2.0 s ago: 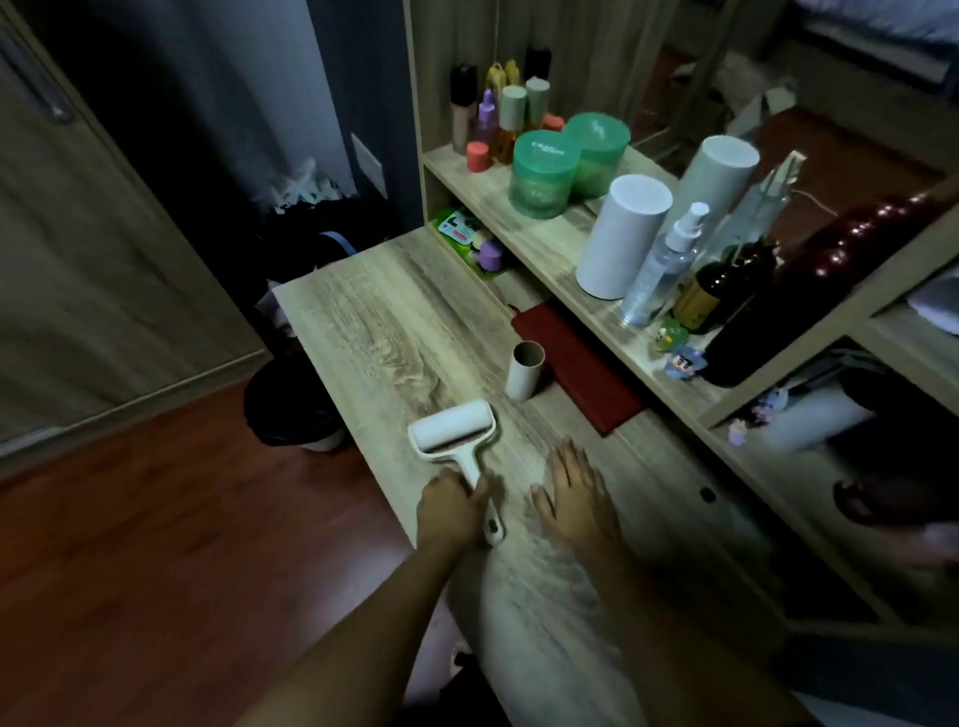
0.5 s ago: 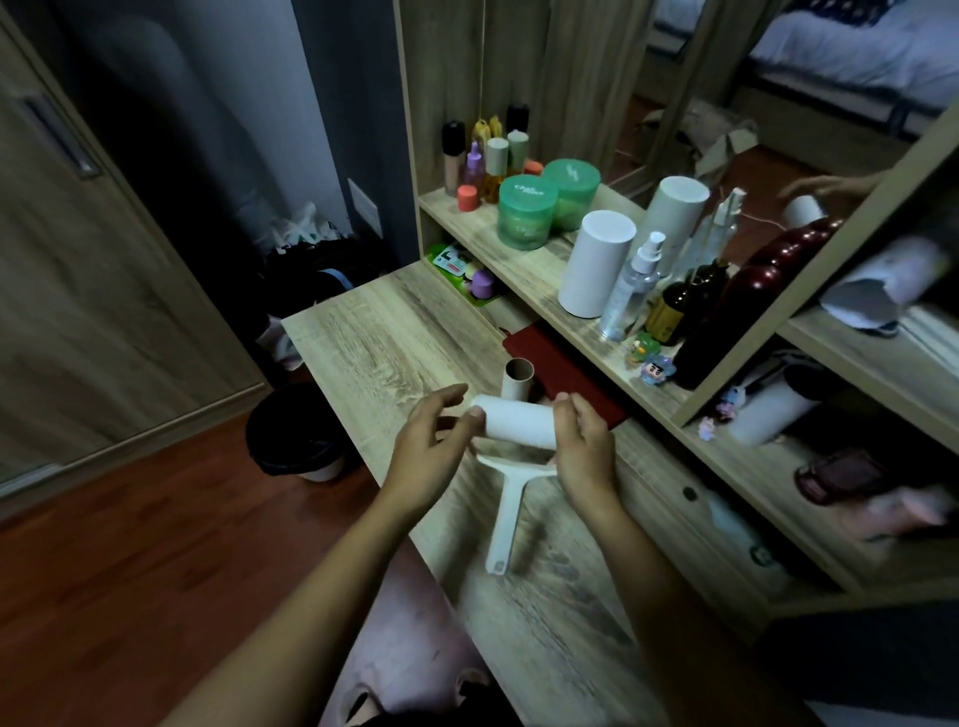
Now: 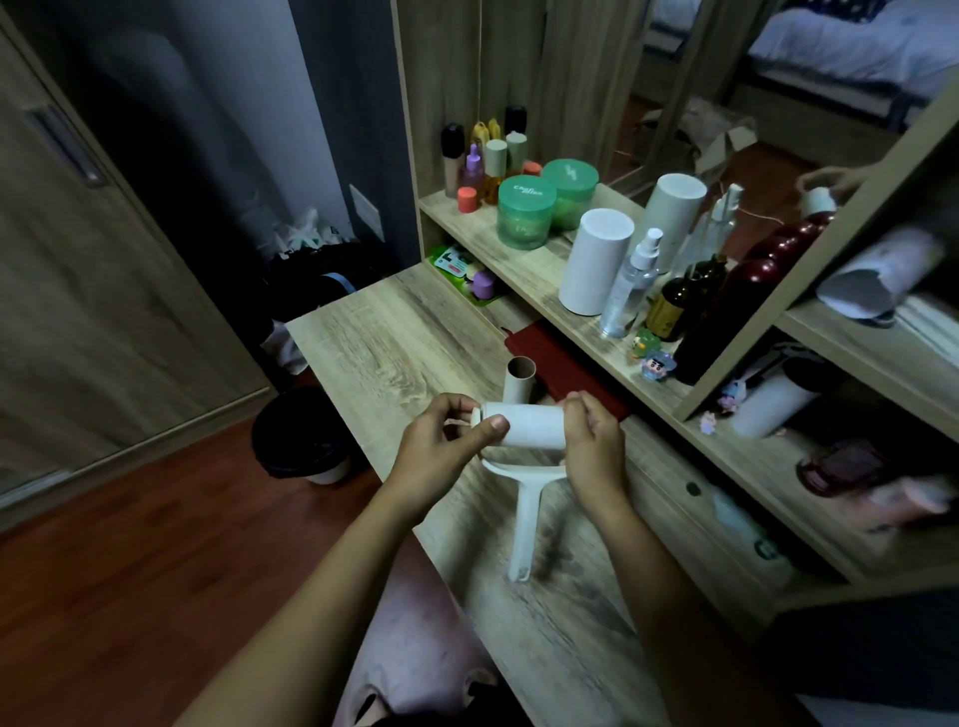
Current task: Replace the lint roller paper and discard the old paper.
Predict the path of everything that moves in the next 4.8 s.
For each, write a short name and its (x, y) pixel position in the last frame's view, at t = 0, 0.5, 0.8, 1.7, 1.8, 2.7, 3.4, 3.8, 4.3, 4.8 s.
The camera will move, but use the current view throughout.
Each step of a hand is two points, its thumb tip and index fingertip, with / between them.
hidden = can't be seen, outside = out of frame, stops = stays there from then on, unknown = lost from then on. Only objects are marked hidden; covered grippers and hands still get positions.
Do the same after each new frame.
white lint roller handle: (530, 483) (528, 481) (518, 493) (543, 499) (547, 496) (560, 525) (549, 541) (549, 532) stops
white lint paper roll: (524, 426) (527, 420) (523, 432) (521, 438) (518, 437) (509, 480) (482, 465) (495, 463) (459, 465) (452, 471)
round white end cap: hidden hidden hidden hidden hidden (539, 467) (513, 452) (533, 456) (519, 447) (515, 455)
left hand: (503, 418)/(483, 412) (500, 407)/(494, 382) (494, 410)/(493, 386) (493, 430)/(486, 422) (490, 430)/(482, 419) (475, 475)/(475, 478) (451, 464)/(448, 464) (467, 454)/(460, 441) (432, 461)/(419, 455) (424, 467)/(410, 459)
right hand: (568, 398)/(555, 419) (570, 402)/(559, 421) (564, 420)/(550, 434) (573, 414)/(551, 412) (576, 422)/(549, 408) (561, 453)/(545, 451) (559, 469)/(557, 478) (529, 452)/(521, 438) (518, 443)/(521, 433) (525, 429)/(525, 424)

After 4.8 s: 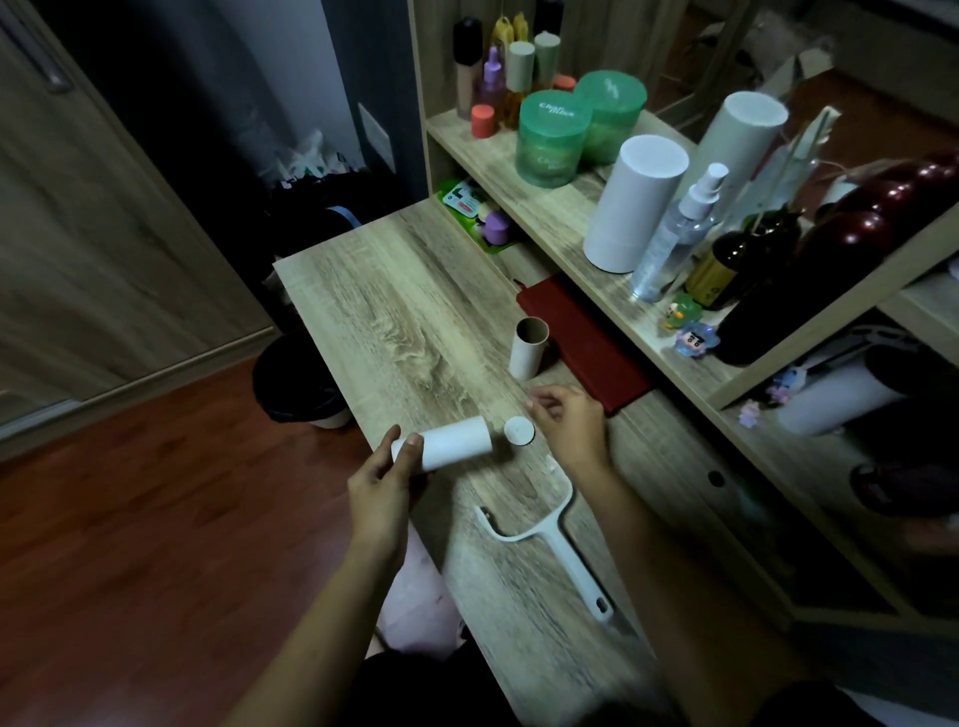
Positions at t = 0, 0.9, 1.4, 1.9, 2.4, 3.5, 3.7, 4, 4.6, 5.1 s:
white lint paper roll: (445, 445) (528, 392) (543, 385) (408, 339) (273, 346) (313, 399) stops
round white end cap: hidden (458, 441) (466, 458) stops
left hand: (413, 439)/(400, 427) (474, 442)/(460, 430) (480, 475)/(467, 435) (272, 334)/(261, 323) (185, 316)/(179, 318) (259, 367)/(246, 372) (228, 342)/(219, 348) (149, 267)/(158, 279) (229, 286)/(241, 288) (441, 411)/(442, 399)
right hand: (531, 400)/(533, 394) (558, 386)/(555, 386) (574, 380)/(571, 377) (387, 325)/(390, 320) (209, 322)/(240, 318) (289, 374)/(313, 366) (265, 350)/(292, 342) (195, 273)/(231, 267) (277, 280)/(311, 251) (495, 343)/(520, 295)

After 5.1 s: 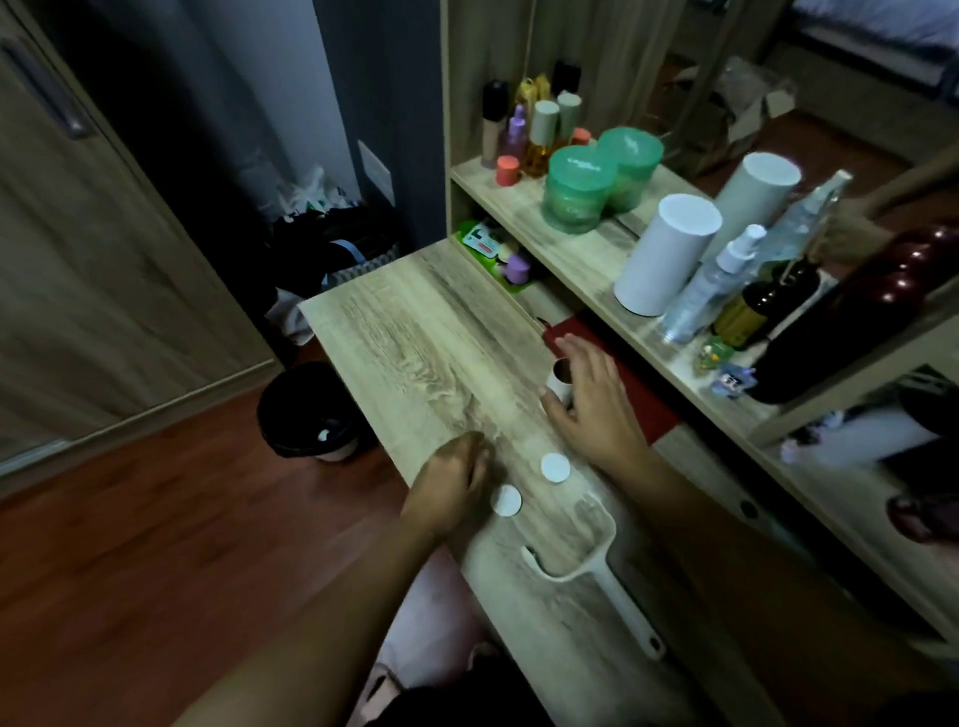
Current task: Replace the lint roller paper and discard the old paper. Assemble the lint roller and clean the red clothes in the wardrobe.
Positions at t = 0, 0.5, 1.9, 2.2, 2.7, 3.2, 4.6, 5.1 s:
white lint paper roll: (560, 384) (561, 384) (549, 438) (544, 438) (503, 424) (484, 417) (481, 410) (489, 402)
round white end cap: (556, 468) (556, 468) (556, 468) (556, 468) (558, 469) (548, 424) (535, 401) (525, 387)
round white end cap: (505, 499) (509, 500) (515, 435) (509, 430) (457, 423) (432, 416) (428, 417) hidden
left hand: (489, 455)/(485, 442) (511, 508)/(518, 484) (527, 452)/(515, 420) (521, 452)/(507, 420) (477, 430)/(463, 414) (436, 418)/(433, 406) (434, 410)/(442, 415) (451, 402)/(459, 414)
right hand: (541, 388)/(562, 341) (546, 405)/(565, 377) (546, 458)/(538, 409) (536, 459)/(529, 408) (561, 491)/(553, 431) (536, 438)/(533, 403) (527, 418)/(527, 374) (591, 469)/(606, 437)

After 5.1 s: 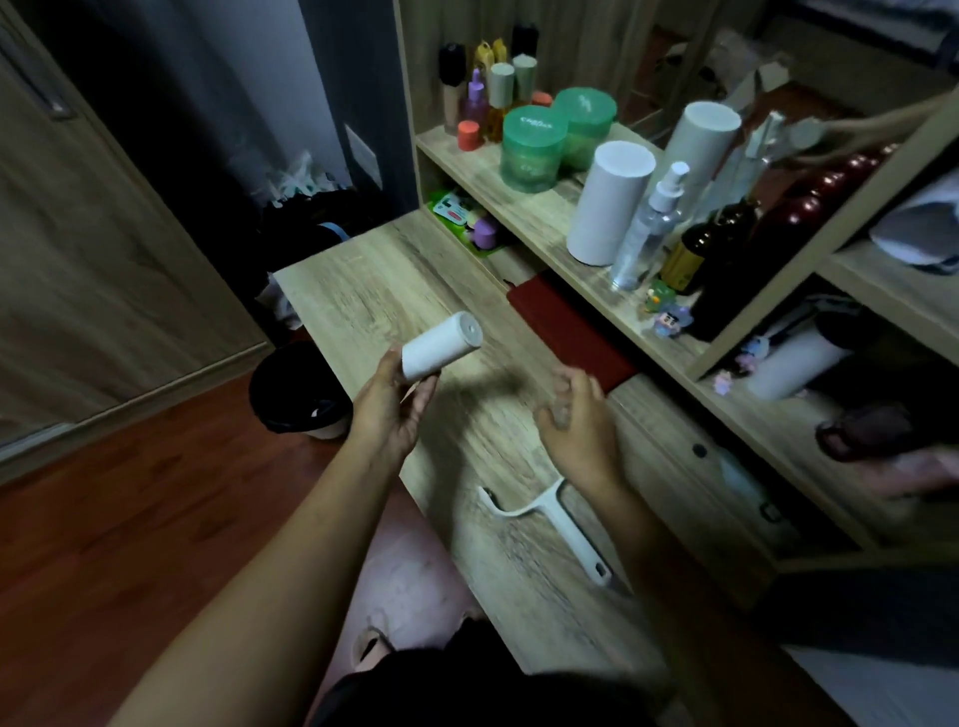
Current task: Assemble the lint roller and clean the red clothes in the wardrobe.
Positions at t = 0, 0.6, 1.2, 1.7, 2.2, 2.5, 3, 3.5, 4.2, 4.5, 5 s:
white lint roller handle: (547, 502) (544, 492) (508, 403) (507, 408) (510, 410) (502, 411) (487, 404) (489, 401) (486, 425) stops
white lint paper roll: (439, 346) (458, 359) (443, 387) (452, 398) (453, 401) (444, 400) (436, 385) (436, 381) (453, 380) (453, 374) (458, 375)
round white end cap: (470, 330) (489, 348) (463, 420) (462, 440) (460, 447) (452, 449) hidden hidden hidden hidden hidden
round white end cap: hidden hidden (419, 349) (440, 353) (445, 354) (432, 354) (430, 344) (432, 345) (458, 350) (461, 344) (466, 345)
left hand: (402, 346)/(411, 358) (425, 357)/(432, 366) (418, 352)/(427, 348) (436, 358)/(449, 353) (438, 359)/(451, 356) (469, 370)/(446, 355) (465, 391)/(435, 354) (471, 392)/(441, 354) (472, 393)/(442, 355) (463, 390)/(440, 356) (484, 388)/(457, 341)
right hand: (536, 407)/(553, 378) (544, 465)/(542, 499) (503, 375)/(522, 408) (497, 381)/(509, 409) (496, 386)/(514, 412) (492, 388)/(523, 413) (479, 376)/(517, 413) (481, 373)/(508, 406) (493, 415)/(487, 429) (483, 412)/(472, 419) (492, 412)/(482, 424)

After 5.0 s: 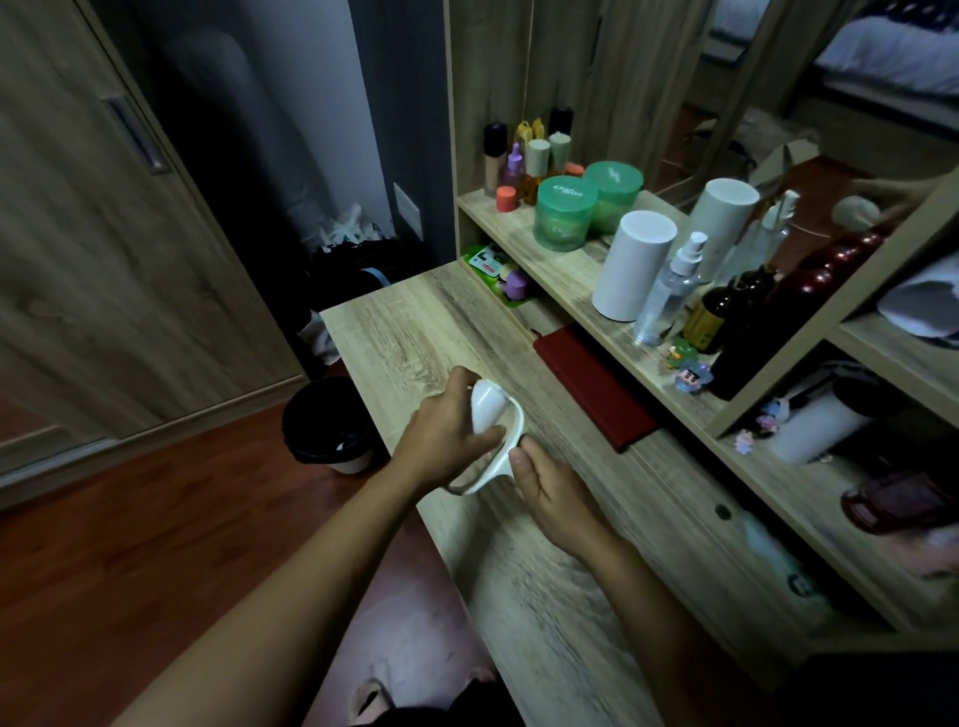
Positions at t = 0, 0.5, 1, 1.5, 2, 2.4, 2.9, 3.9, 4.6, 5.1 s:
white lint roller handle: (503, 462) (529, 425) (498, 412) (305, 349) (128, 265) (114, 192) (183, 129) (91, 105) outside outside
white lint paper roll: (482, 414) (500, 382) (468, 369) (279, 311) (100, 227) (92, 157) (170, 102) (74, 78) outside outside
round white end cap: hidden (460, 409) (427, 399) (237, 320) (62, 247) (57, 174) (142, 115) (50, 92) outside outside
wooden sliding wardrobe door: (120, 262) (120, 262) (120, 262) (120, 262) (120, 262) (120, 262) (120, 262) outside outside outside
left hand: (506, 428)/(484, 382) (454, 384)/(444, 341) (410, 372)/(401, 342) (197, 332)/(220, 308) outside outside/(18, 191) (120, 155)/(120, 159) (31, 165)/(31, 180) outside outside
right hand: (512, 451)/(502, 463) (536, 411)/(519, 420) (508, 395)/(499, 405) (294, 333)/(302, 356) (103, 272)/(131, 267) (90, 198)/(117, 198) (169, 134)/(181, 133) (74, 113)/(87, 113) outside outside

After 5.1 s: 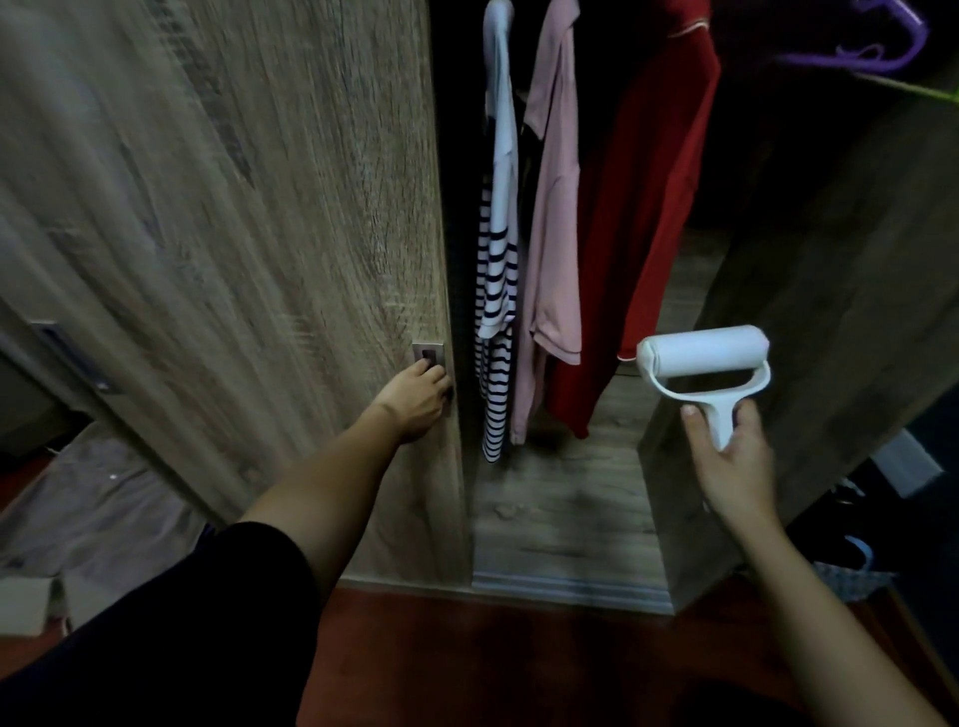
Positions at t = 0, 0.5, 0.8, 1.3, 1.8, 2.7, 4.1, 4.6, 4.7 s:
white lint roller handle: (719, 403) (741, 394) (805, 378) (886, 300) (694, 266) (577, 208) (552, 364) (533, 366) (529, 404)
white lint paper roll: (704, 351) (729, 343) (798, 326) (876, 252) (675, 224) (546, 174) (530, 350) (517, 346) (509, 395)
round white end cap: (646, 357) (669, 347) (732, 328) (812, 258) (631, 232) (517, 185) hidden hidden hidden
wooden sliding wardrobe door: (247, 277) (229, 185) stops
red polo shirt: (637, 225) (637, 225) (637, 225) (647, 216) (575, 220) (521, 214) (530, 201) stops
left hand: (453, 400)/(452, 380) (494, 403)/(489, 385) (635, 281)/(623, 273) (672, 200)/(673, 214) (488, 168)/(479, 189) (472, 157)/(465, 192) (474, 158)/(475, 180) stops
right hand: (700, 410)/(712, 408) (711, 398)/(721, 396) (776, 379)/(786, 379) (850, 304)/(861, 305) (678, 273)/(667, 283) (566, 225)/(569, 244) (548, 362)/(548, 377) (531, 372)/(531, 377) (525, 395)/(524, 403)

